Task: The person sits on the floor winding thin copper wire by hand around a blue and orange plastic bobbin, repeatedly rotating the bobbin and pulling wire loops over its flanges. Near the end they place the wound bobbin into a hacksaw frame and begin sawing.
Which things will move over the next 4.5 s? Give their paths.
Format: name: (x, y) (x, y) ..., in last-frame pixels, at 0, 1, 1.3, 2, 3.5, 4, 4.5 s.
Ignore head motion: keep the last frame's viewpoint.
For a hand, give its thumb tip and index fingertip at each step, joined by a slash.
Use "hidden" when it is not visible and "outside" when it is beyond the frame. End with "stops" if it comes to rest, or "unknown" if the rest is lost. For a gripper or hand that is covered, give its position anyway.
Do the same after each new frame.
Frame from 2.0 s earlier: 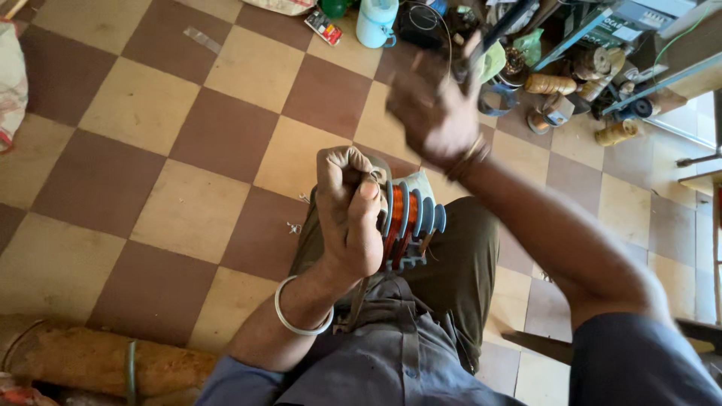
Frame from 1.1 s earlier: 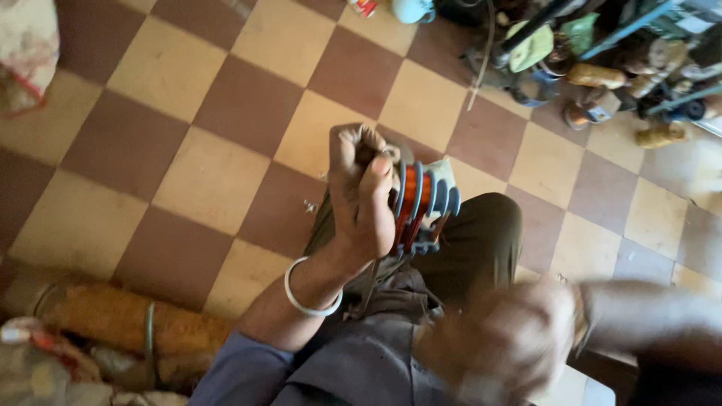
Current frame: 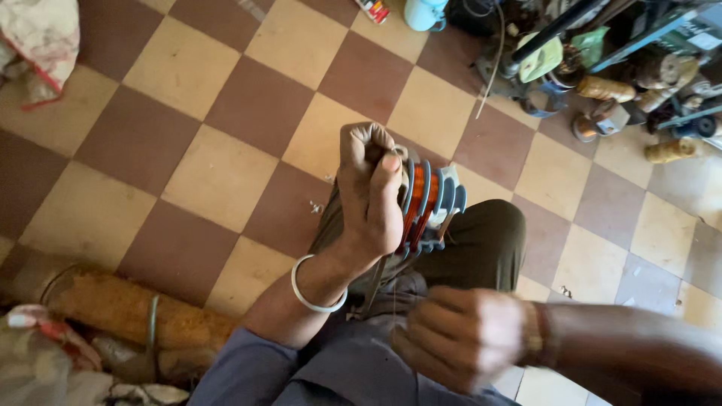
blue flanged bobbin with copper windings: (430, 206) (441, 214) (438, 213) (462, 224) (421, 207) (439, 224) (449, 233)
thin copper wire strand: (395, 295) hidden hidden hidden (387, 281) hidden hidden
left hand: (390, 158)/(390, 152) (401, 163)/(402, 156) (413, 164)/(408, 156) (426, 174)/(426, 161) (382, 161)/(382, 147) (401, 170)/(399, 159) (412, 181)/(411, 165)
right hand: (428, 318)/(414, 308) (397, 206)/(390, 193) (476, 207)/(470, 189) (458, 93)/(445, 87) (407, 310)/(397, 302) (398, 259)/(388, 241) (417, 164)/(421, 157)

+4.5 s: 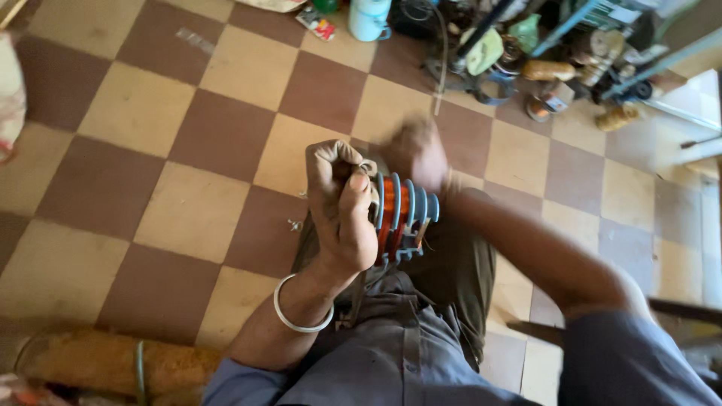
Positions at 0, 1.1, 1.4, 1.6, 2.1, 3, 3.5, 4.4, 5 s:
blue flanged bobbin with copper windings: (403, 217) (402, 216) (382, 205) (409, 219) (398, 213) (374, 210) (390, 217) (405, 215) (419, 219)
left hand: (359, 173)/(356, 159) (356, 173)/(357, 158) (335, 166)/(332, 155) (364, 177)/(363, 160) (355, 168)/(353, 154) (327, 168)/(324, 156) (345, 173)/(341, 158) (364, 173)/(362, 161) (376, 175)/(375, 161)
right hand: (372, 162)/(374, 154) (378, 120)/(366, 115) (414, 318)/(399, 318) (404, 97)/(395, 84) (412, 138)/(407, 131) (368, 286)/(360, 291) (364, 238)/(354, 228) (425, 180)/(416, 170) (440, 102)/(433, 91)

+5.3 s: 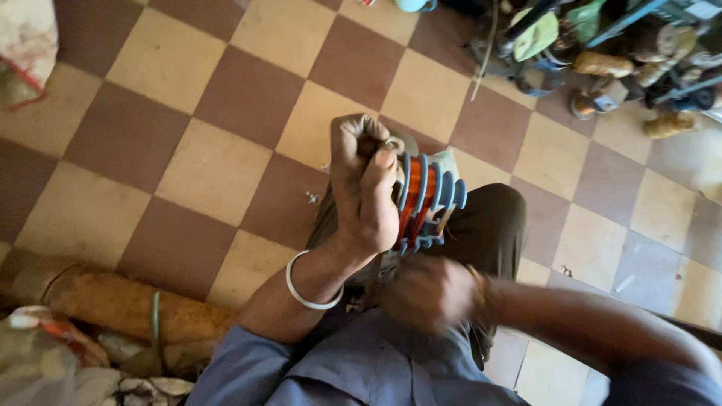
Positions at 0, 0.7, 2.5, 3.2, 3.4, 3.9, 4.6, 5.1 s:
blue flanged bobbin with copper windings: (428, 202) (430, 197) (426, 194) (444, 204) (456, 212) (466, 218) (453, 218) (463, 221)
left hand: (385, 150)/(384, 138) (388, 148)/(386, 134) (386, 147)/(383, 135) (413, 152)/(410, 147) (415, 161)/(412, 147) (423, 168)/(420, 147) (409, 161)/(409, 138) (420, 167)/(416, 144)
right hand: (395, 300)/(386, 294) (436, 304)/(426, 291) (432, 267)/(430, 258) (469, 173)/(459, 158) (415, 128)/(418, 107) (474, 69)/(476, 54) (417, 149)/(420, 123) (448, 94)/(451, 74)

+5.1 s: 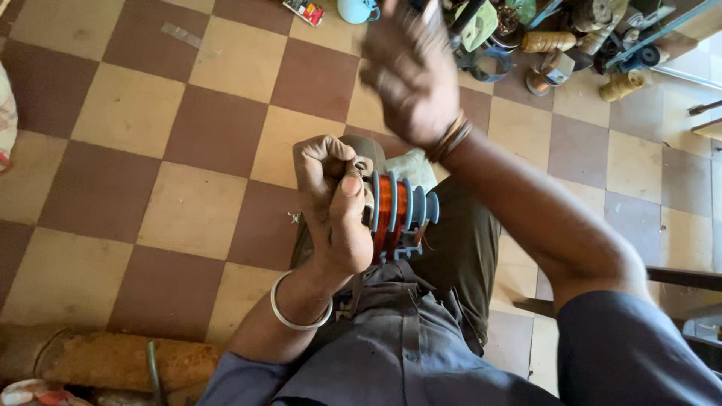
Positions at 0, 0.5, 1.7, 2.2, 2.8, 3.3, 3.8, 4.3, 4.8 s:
blue flanged bobbin with copper windings: (400, 215) (390, 211) (367, 198) (385, 194) (386, 204) (368, 185) (368, 198) (394, 197) (360, 189)
thin copper wire strand: hidden (370, 153) (364, 262) hidden hidden hidden hidden hidden (354, 266)
left hand: (348, 172)/(344, 152) (340, 169)/(336, 151) (316, 155)/(348, 158) (340, 147)/(368, 154) (343, 163)/(371, 163) (321, 140)/(351, 146) (319, 158)/(334, 147) (346, 151)/(360, 141) (313, 152)/(315, 133)
right hand: (374, 99)/(369, 81) (390, 99)/(382, 84) (379, 315)/(371, 298) (429, 162)/(441, 158) (342, 169)/(351, 177) (397, 291)/(386, 281) (348, 190)/(341, 174) (431, 154)/(425, 141) (382, 298)/(370, 282)

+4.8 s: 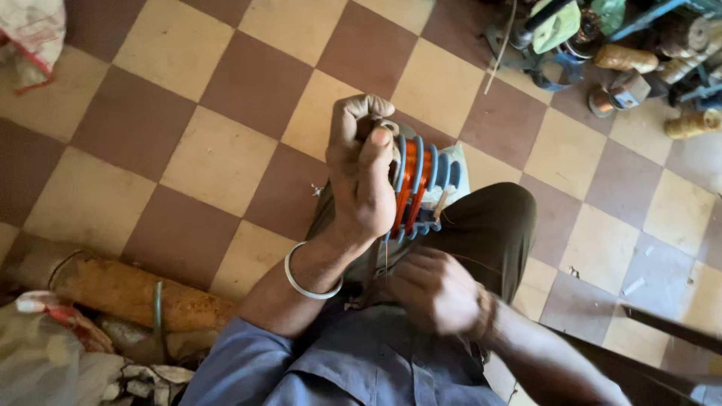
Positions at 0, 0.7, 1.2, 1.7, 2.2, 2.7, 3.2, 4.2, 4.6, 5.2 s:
blue flanged bobbin with copper windings: (424, 185) (418, 187) (456, 209) (480, 212) (452, 195) (436, 191) (466, 212) (458, 192) (457, 198) (458, 199)
left hand: (383, 134)/(389, 113) (375, 135)/(381, 114) (413, 152)/(419, 131) (444, 153)/(452, 129) (414, 137)/(416, 115) (395, 137)/(399, 114) (425, 154)/(432, 131) (422, 138)/(420, 114) (421, 142)/(423, 119) (419, 144)/(420, 125)
right hand: (408, 296)/(399, 278) (404, 288)/(395, 274) (417, 153)/(414, 136) (504, 119)/(502, 112) (469, 270)/(464, 269) (410, 282)/(393, 268) (424, 157)/(416, 146) (462, 260)/(459, 249) (423, 152)/(416, 144) (406, 186)/(409, 168)

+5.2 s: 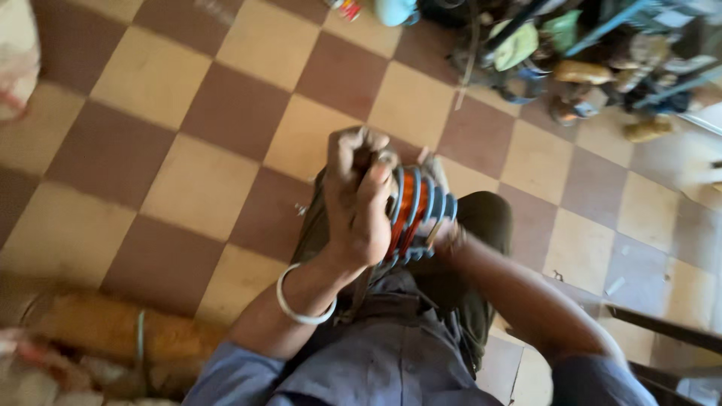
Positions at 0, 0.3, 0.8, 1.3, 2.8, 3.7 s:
blue flanged bobbin with copper windings: (420, 212) (419, 202) (411, 211) (431, 224) (433, 229) (405, 211)
left hand: (380, 163)/(380, 146) (380, 156)/(380, 137) (373, 163)/(374, 140) (393, 170)/(395, 150) (397, 176)/(415, 163) (367, 162)/(380, 153)
right hand: (380, 203)/(381, 185) (436, 269)/(427, 264) (396, 295)/(377, 280) (392, 176)/(387, 155) (438, 108)/(439, 103) (382, 270)/(369, 260)

